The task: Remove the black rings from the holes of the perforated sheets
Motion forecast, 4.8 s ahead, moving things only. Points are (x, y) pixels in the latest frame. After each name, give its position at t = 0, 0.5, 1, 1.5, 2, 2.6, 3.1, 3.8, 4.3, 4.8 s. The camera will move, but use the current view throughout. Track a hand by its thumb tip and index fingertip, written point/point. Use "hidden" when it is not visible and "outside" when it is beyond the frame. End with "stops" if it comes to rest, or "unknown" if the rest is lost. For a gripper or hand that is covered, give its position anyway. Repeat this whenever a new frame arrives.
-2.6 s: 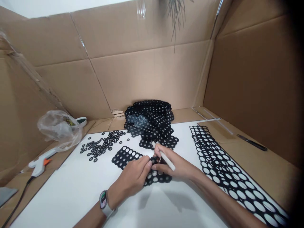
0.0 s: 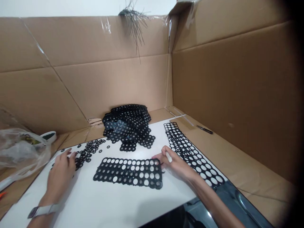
black perforated rubber sheet: (128, 172) (133, 169) (129, 168) (132, 168) (133, 170) (127, 168) (126, 167) (126, 185) stops
white craft knife: (168, 155) (161, 148) (128, 158) (124, 158) (120, 160) (124, 153) (129, 151) (119, 170) (116, 184) (115, 186)
left hand: (77, 152)/(75, 150) (109, 159)/(115, 159) (104, 159)/(107, 161) (108, 168)/(104, 172) (107, 170)/(105, 161) (109, 163)/(109, 155) (110, 162)/(108, 168) (93, 189)/(90, 200) (91, 190)/(91, 198) (91, 190)/(93, 194)
right hand: (156, 156)/(165, 156) (153, 149)/(158, 148) (123, 156)/(125, 157) (119, 158)/(120, 159) (115, 168)/(116, 160) (112, 164)/(121, 154) (118, 148)/(124, 154) (107, 171)/(108, 173) (104, 188)/(100, 195) (101, 190)/(96, 198)

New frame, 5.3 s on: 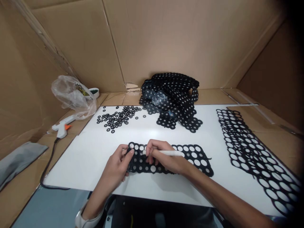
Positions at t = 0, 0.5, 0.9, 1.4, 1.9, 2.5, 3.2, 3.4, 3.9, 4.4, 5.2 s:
black perforated rubber sheet: (169, 160) (168, 161) (166, 160) (166, 159) (166, 159) (168, 159) (167, 158) (167, 160) (166, 160) (166, 161) (161, 162)
white craft knife: (166, 153) (162, 157) (170, 152) (167, 154) (168, 152) (174, 153) (171, 154) (169, 156) (183, 152) (181, 153) (186, 153)
left hand: (135, 149)/(132, 154) (138, 151)/(133, 158) (138, 150)/(133, 155) (142, 150)/(137, 152) (143, 150)/(138, 152) (153, 153)/(143, 157) (149, 153)/(141, 153) (149, 153)/(143, 154) (150, 154)/(144, 154) (159, 156)/(153, 153) (151, 150)/(146, 151)
right hand: (151, 152)/(147, 156) (149, 155)/(145, 159) (155, 153)/(152, 155) (155, 156)/(150, 157) (155, 154)/(151, 157) (162, 155)/(158, 158) (160, 156)/(156, 159) (159, 157)/(153, 159) (169, 154)/(168, 157) (168, 156)/(164, 156) (173, 154)/(170, 154)

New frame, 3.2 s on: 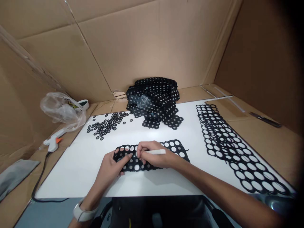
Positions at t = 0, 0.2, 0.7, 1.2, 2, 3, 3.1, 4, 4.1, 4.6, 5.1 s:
black perforated rubber sheet: (151, 156) (151, 158) (149, 158) (148, 159) (144, 160) (143, 163) (143, 163) (145, 158) (147, 157) (157, 157) (156, 157)
white craft knife: (152, 152) (151, 154) (161, 148) (161, 149) (165, 148) (169, 152) (169, 152) (183, 147) (187, 145) (205, 144) (205, 153)
left hand: (133, 153)/(128, 155) (132, 153)/(129, 155) (132, 154)/(129, 155) (141, 155)/(137, 153) (135, 150)/(131, 152) (145, 154)/(138, 152) (145, 154)/(138, 153) (148, 150)/(146, 147) (153, 148)/(151, 144) (176, 148)/(166, 143) (175, 147)/(171, 146)
right hand: (143, 155)/(139, 158) (141, 156)/(137, 158) (149, 151)/(148, 155) (149, 154)/(145, 154) (153, 151)/(150, 152) (157, 153)/(159, 152) (157, 153)/(159, 152) (168, 145)/(171, 145) (171, 142)/(174, 143) (186, 143)/(189, 143) (187, 149)/(187, 150)

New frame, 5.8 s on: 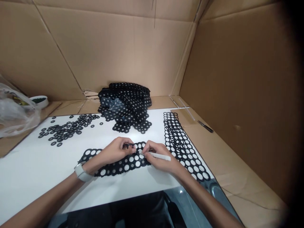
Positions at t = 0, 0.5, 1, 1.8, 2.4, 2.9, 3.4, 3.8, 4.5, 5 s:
black perforated rubber sheet: (116, 161) (115, 161) (113, 161) (111, 164) (111, 165) (111, 165) (110, 164) (111, 163) (111, 165) (114, 165)
white craft knife: (158, 156) (172, 148) (167, 147) (179, 156) (175, 168) (173, 170) (172, 171) (163, 173) (171, 161) (166, 162)
left hand: (138, 150)/(134, 151) (137, 148)/(132, 150) (141, 150)/(138, 148) (148, 152)/(145, 149) (149, 153)/(146, 153) (149, 152)/(147, 155) (148, 152)/(147, 155) (147, 150)/(146, 153) (147, 150)/(145, 148) (146, 153)/(141, 162)
right hand: (147, 154)/(144, 155) (159, 137)/(155, 140) (150, 148)/(162, 145) (167, 144)/(166, 145) (160, 157)/(164, 161) (158, 158)/(161, 163) (158, 159)/(159, 163) (151, 157)/(153, 159) (150, 155)/(164, 156) (148, 158)/(161, 158)

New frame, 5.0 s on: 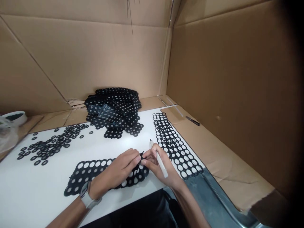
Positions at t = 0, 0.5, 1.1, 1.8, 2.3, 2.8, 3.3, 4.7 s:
black perforated rubber sheet: (107, 174) (113, 170) (109, 175) (105, 177) (107, 180) (106, 179) (108, 177) (119, 175)
white craft knife: (160, 161) (164, 160) (150, 165) (148, 166) (150, 167) (152, 167) (152, 164) (134, 161)
small black ring: (142, 155) (101, 136) hidden hidden hidden hidden hidden hidden
left hand: (140, 155)/(136, 165) (99, 136)/(100, 141) (131, 158)/(128, 163) (133, 166)/(130, 160) (130, 163)/(130, 163) (132, 169)/(127, 172) (122, 155)/(118, 168) (116, 166)/(116, 163)
right hand: (142, 160)/(154, 158) (149, 156)/(159, 155) (146, 164)/(148, 160) (143, 167)/(145, 161) (134, 170)/(147, 163) (133, 169)/(148, 162) (132, 167)/(147, 161) (126, 169)/(129, 158)

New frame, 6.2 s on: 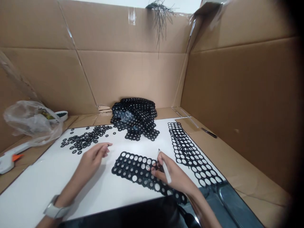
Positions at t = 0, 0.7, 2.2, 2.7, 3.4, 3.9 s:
black perforated rubber sheet: (146, 174) (153, 175) (150, 174) (149, 174) (149, 173) (152, 177)
white craft knife: (165, 168) (166, 169) (160, 165) (159, 165) (159, 165) (158, 168)
small black ring: hidden hidden (117, 145) (105, 148) (95, 144) (95, 144)
left hand: (108, 146)/(110, 146) (143, 164)/(144, 164) (117, 146)/(118, 154) (106, 152)/(105, 139) (99, 148)/(103, 137) (136, 168)/(137, 169)
right hand: (153, 171)/(161, 165) (161, 172)/(163, 166) (150, 164)/(155, 162) (149, 165)/(155, 163) (148, 166)/(154, 164) (154, 172)/(154, 165)

